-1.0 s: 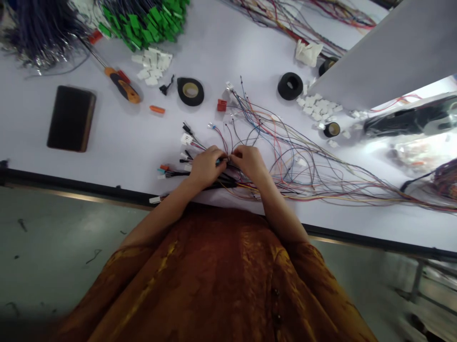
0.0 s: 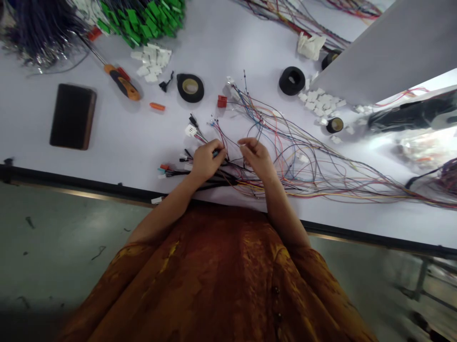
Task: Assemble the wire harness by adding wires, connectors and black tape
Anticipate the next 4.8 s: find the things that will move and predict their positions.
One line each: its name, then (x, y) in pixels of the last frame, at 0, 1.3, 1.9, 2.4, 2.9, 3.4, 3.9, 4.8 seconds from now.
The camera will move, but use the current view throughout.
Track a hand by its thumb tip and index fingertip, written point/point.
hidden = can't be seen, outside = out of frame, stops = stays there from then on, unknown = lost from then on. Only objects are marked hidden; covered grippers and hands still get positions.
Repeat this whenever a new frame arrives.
small blue connector: (216, 153) (217, 153) (216, 155) (212, 152) (213, 154) (213, 154) (199, 137) (203, 137)
left hand: (226, 150)/(224, 154) (230, 152)/(234, 151) (229, 156)/(228, 157) (226, 151)/(228, 150) (226, 152)/(229, 152) (226, 153)/(229, 151) (200, 124)/(206, 126) (196, 121)/(206, 132)
right hand: (241, 145)/(241, 143) (234, 145)/(236, 149) (227, 141)/(225, 145) (229, 141)/(227, 141) (240, 138)/(243, 145) (218, 138)/(220, 143) (213, 132)/(215, 135) (215, 142)/(217, 149)

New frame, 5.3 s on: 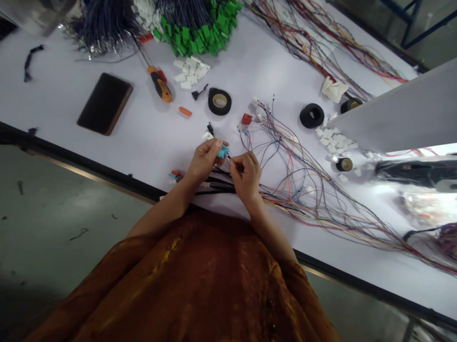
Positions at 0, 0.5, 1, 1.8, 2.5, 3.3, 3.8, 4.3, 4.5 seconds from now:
small blue connector: (223, 152) (228, 156) (233, 161) (227, 158) (229, 158) (220, 150) stops
left hand: (223, 140)/(226, 148) (230, 147)/(230, 151) (234, 144)/(238, 158) (227, 142)/(232, 157) (230, 142)/(234, 157) (215, 128)/(226, 146) (217, 132)/(225, 145) stops
right hand: (232, 160)/(232, 167) (233, 159)/(233, 166) (264, 174)/(261, 175) (261, 169)/(261, 171) (270, 164)/(271, 174) (240, 157)/(241, 162) (235, 158)/(236, 166) (234, 161)/(237, 171) (235, 162)/(238, 171)

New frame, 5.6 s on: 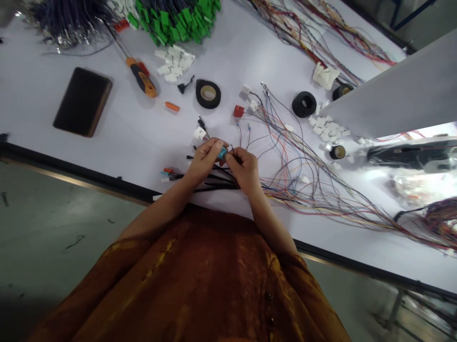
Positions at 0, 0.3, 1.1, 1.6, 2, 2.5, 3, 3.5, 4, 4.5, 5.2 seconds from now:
small blue connector: (222, 153) (216, 148) (215, 148) (219, 150) (219, 151) (220, 152) (216, 149) (211, 145) stops
left hand: (222, 140)/(227, 148) (211, 132)/(220, 142) (213, 132)/(220, 142) (217, 134)/(222, 144) (220, 136)/(223, 147) (219, 136)/(224, 147) (214, 130)/(223, 143) (209, 131)/(219, 138) (211, 130)/(218, 135) (208, 135)/(218, 135) (209, 136)/(220, 136)
right hand: (226, 154)/(226, 163) (239, 151)/(234, 149) (229, 157)/(229, 164) (227, 159)/(228, 166) (227, 159)/(227, 166) (226, 158)/(226, 165) (226, 159)/(227, 162) (242, 164)/(238, 162) (288, 176)/(283, 174) (286, 181)/(279, 179) (273, 195)/(269, 188)

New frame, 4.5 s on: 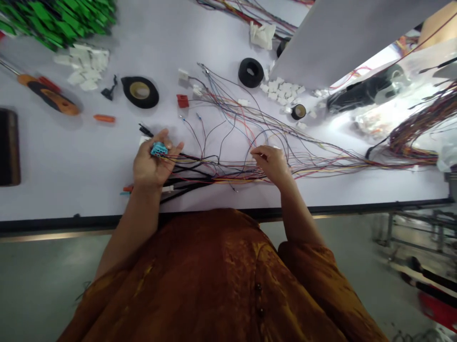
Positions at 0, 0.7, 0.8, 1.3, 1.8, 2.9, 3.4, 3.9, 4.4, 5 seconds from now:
small blue connector: (159, 149) (162, 149) (162, 149) (162, 149) (163, 149) (184, 163) (187, 164) (189, 165) (192, 166) (187, 163)
left hand: (154, 137)/(164, 132) (157, 137)/(168, 133) (157, 137)/(167, 133) (158, 132)/(165, 133) (158, 133)/(164, 132) (194, 163)/(197, 156) (195, 167)/(197, 163) (195, 166)/(197, 164) (195, 166)/(196, 161) (197, 163)/(198, 160)
right hand: (254, 156)/(249, 156) (246, 174)/(241, 168) (242, 168)/(237, 167) (214, 144)/(211, 147) (206, 145)/(205, 150) (214, 158)/(211, 162) (214, 163)/(209, 166) (208, 161)/(206, 166) (196, 154)/(194, 153) (208, 153)/(207, 150)

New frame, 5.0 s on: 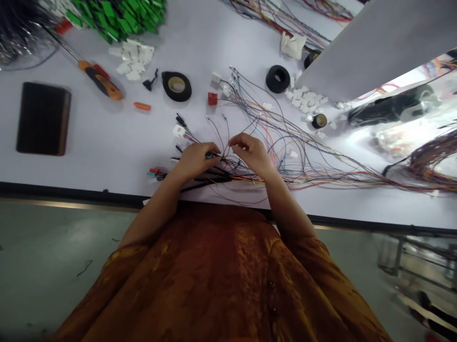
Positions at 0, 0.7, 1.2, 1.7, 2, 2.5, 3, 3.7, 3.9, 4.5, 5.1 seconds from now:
small blue connector: (209, 156) (196, 146) (190, 133) (190, 134) (192, 135) (197, 137) (187, 135) stops
left hand: (219, 158)/(219, 155) (196, 125)/(205, 142) (179, 115)/(197, 121) (179, 119)/(197, 121) (183, 118)/(200, 126) (191, 126)/(204, 129) (178, 120)/(191, 120) (183, 121)/(189, 121) (184, 120)/(189, 120) (183, 121)/(184, 119) (179, 118)/(189, 121)
right hand: (232, 149)/(230, 146) (224, 121)/(224, 124) (207, 131)/(209, 135) (206, 135)/(206, 143) (209, 138)/(208, 147) (205, 142)/(206, 147) (247, 140)/(241, 142) (306, 167)/(303, 167) (309, 168)/(311, 167) (365, 160)/(355, 173) (194, 127)/(195, 127)

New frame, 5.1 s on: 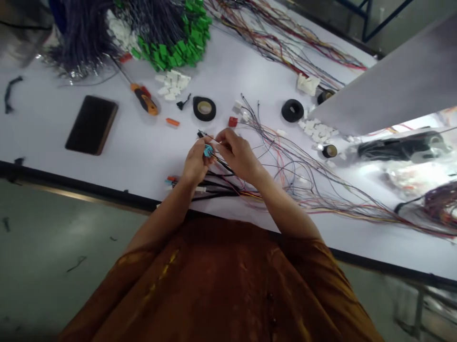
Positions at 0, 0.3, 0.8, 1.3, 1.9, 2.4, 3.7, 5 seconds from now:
small blue connector: (208, 151) (208, 151) (211, 151) (216, 157) (199, 147) stops
left hand: (204, 136)/(211, 139) (204, 136)/(213, 140) (206, 139)/(216, 143) (216, 144)/(222, 150) (207, 143)/(207, 139) (205, 140)/(203, 144) (204, 141)/(204, 137) (203, 141)/(202, 136)
right hand: (216, 147)/(218, 147) (224, 151)/(223, 155) (225, 154)/(224, 160) (221, 157)/(221, 164) (279, 171)/(278, 171) (294, 204)/(294, 201) (287, 196)/(284, 197) (366, 221)/(368, 236)

